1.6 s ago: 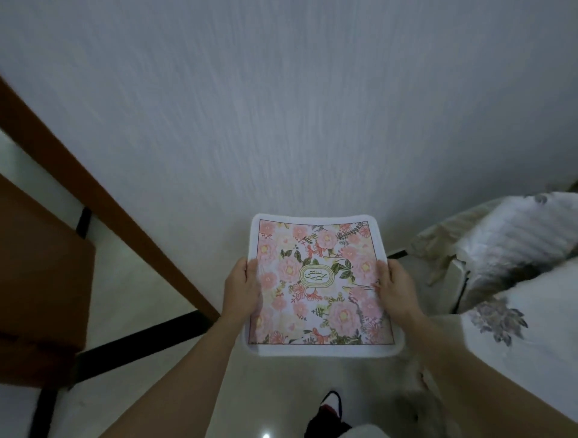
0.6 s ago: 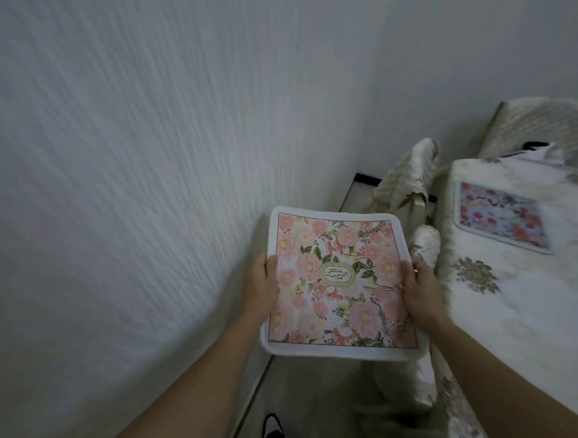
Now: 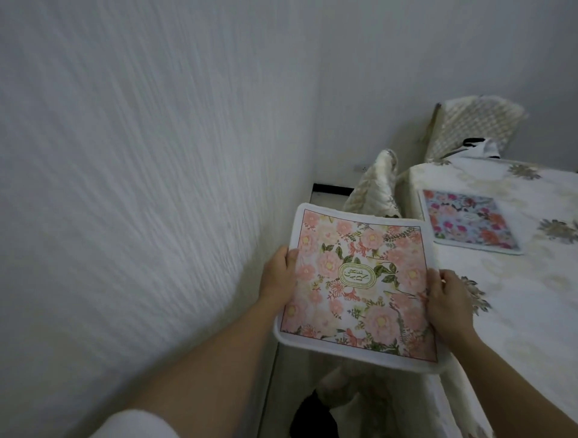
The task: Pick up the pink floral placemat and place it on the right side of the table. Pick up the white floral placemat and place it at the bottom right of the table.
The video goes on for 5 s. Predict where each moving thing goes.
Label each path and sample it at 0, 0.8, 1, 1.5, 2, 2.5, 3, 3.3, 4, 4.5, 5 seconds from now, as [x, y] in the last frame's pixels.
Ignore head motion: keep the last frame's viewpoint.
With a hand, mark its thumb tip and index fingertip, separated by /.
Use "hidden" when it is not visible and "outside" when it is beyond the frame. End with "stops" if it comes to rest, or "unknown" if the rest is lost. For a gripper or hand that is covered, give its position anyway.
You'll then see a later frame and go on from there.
pink floral placemat: [359, 282] [470, 236] [521, 270] outside [538, 381] stops
left hand: [295, 250]/[298, 262] [432, 187]/[428, 199] [490, 211]/[483, 223] [564, 297]/[548, 284] [527, 316]/[514, 316] [525, 317]/[517, 318] [520, 319]/[544, 322] [523, 357]/[551, 360] [565, 357]/outside outside outside
right hand: [431, 269]/[427, 281] [548, 254]/[535, 264] outside outside outside outside outside [536, 365]/[565, 386] outside outside outside

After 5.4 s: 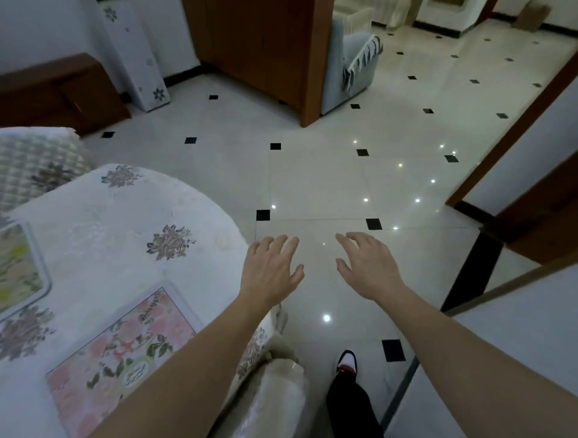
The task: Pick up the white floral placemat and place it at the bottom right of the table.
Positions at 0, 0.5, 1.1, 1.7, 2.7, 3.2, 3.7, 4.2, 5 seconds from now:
left hand: [301, 265]/[292, 240] [329, 204]/[316, 189] [290, 150]/[278, 141] [230, 105]/[218, 100] [146, 69]/[133, 71] [81, 74]/[67, 75] [11, 78]/outside outside outside
right hand: [341, 263]/[342, 239] [355, 201]/[352, 185] [310, 146]/[306, 133] [246, 103]/[241, 92] [155, 70]/[147, 65] [91, 69]/[82, 66] [18, 72]/[7, 69] outside outside

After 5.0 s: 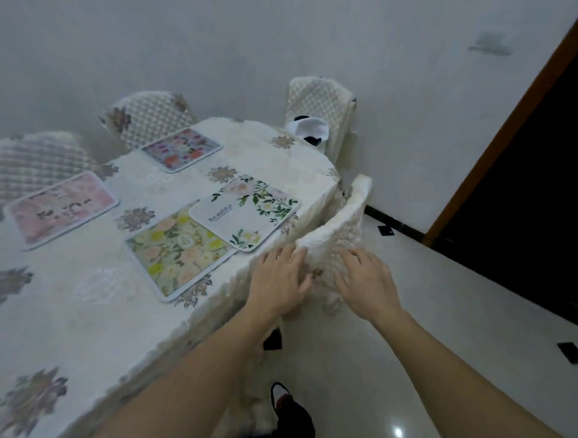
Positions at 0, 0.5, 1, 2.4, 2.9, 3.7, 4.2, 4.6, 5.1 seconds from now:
white floral "Beautiful" placemat: [245, 211] [245, 211] [240, 203] [245, 177] [284, 162] [428, 159] [460, 137] [432, 127] [374, 104]
left hand: [310, 276]/[302, 253] [232, 221]/[221, 211] [215, 216]/[200, 219] [198, 180]/[203, 191] [235, 155]/[237, 168] [387, 130]/[383, 142] [423, 113]/[417, 125] [397, 110]/[394, 122] [345, 95]/[345, 105]
right hand: [339, 276]/[342, 257] [265, 207]/[264, 193] [255, 194]/[252, 186] [266, 150]/[272, 156] [317, 134]/[319, 142] [481, 144]/[478, 153] [504, 121]/[501, 130] [467, 109]/[465, 116] [398, 88]/[398, 95]

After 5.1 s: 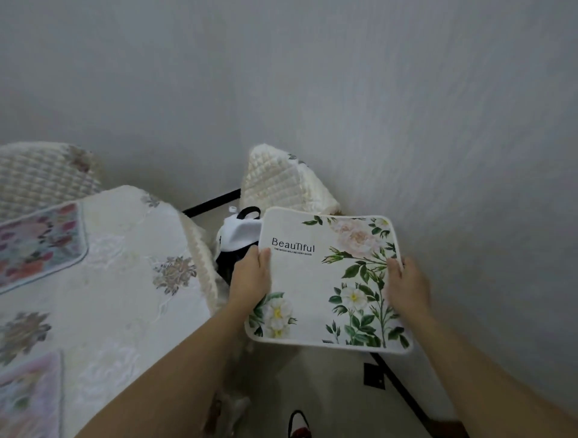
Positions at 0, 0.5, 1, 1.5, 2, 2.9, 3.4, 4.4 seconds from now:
white floral "Beautiful" placemat: [329, 278] [215, 249] [137, 247] [124, 258] [137, 264] stops
left hand: [265, 249]/[262, 269] [147, 257]/[152, 276] [73, 296]/[92, 303] [98, 316]/[116, 319] [137, 313]/[144, 308] [140, 315]/[151, 328] [149, 284]/[119, 294] [131, 354]/[95, 385]
right hand: [391, 258]/[389, 271] [257, 211]/[259, 220] [158, 210]/[167, 216] [122, 224]/[132, 226] [126, 231]/[129, 236] [134, 234]/[128, 233] [141, 260]/[118, 252] [109, 320]/[92, 326]

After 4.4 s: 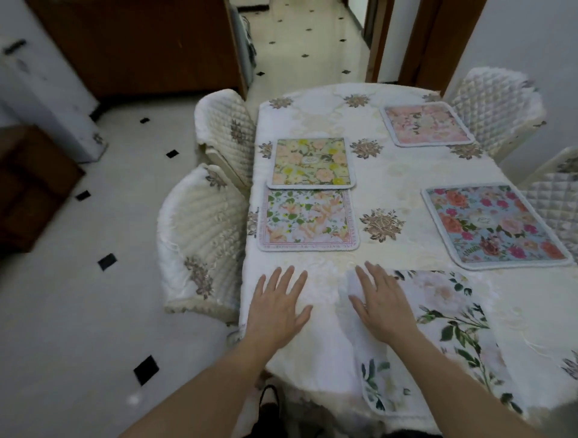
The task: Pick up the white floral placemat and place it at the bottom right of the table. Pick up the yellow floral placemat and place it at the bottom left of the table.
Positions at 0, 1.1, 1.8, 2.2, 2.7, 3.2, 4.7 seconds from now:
left hand: [309, 308]/[301, 278] outside [31, 176]/[26, 158] [74, 136]/[76, 126] [114, 97]/[120, 91] [174, 79]/[185, 69] [302, 141]/[311, 133]
right hand: [353, 292]/[361, 277] [30, 240]/[35, 214] [71, 165]/[79, 149] [110, 132]/[118, 121] [136, 103]/[145, 94] [187, 88]/[199, 82] [305, 178]/[307, 187]

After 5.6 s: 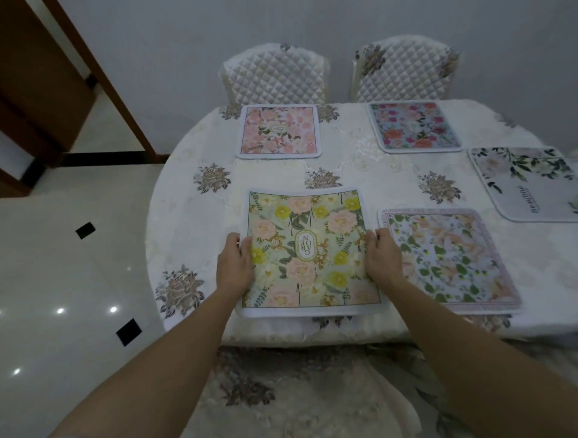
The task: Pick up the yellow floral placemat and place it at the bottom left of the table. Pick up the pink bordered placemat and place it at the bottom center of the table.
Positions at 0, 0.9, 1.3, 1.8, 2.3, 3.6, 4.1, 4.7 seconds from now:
yellow floral placemat: [308, 249] [293, 270] [291, 271] [289, 270] [297, 267] stops
left hand: [246, 238]/[244, 251] [235, 263]/[237, 271] [233, 263]/[234, 271] [233, 265]/[225, 260] [274, 270]/[266, 246] [499, 315]/[492, 269] outside outside
right hand: [371, 233]/[370, 245] [347, 258]/[347, 269] [344, 258]/[347, 271] [342, 256]/[351, 264] [298, 268]/[315, 243] [560, 338]/[577, 313] outside outside

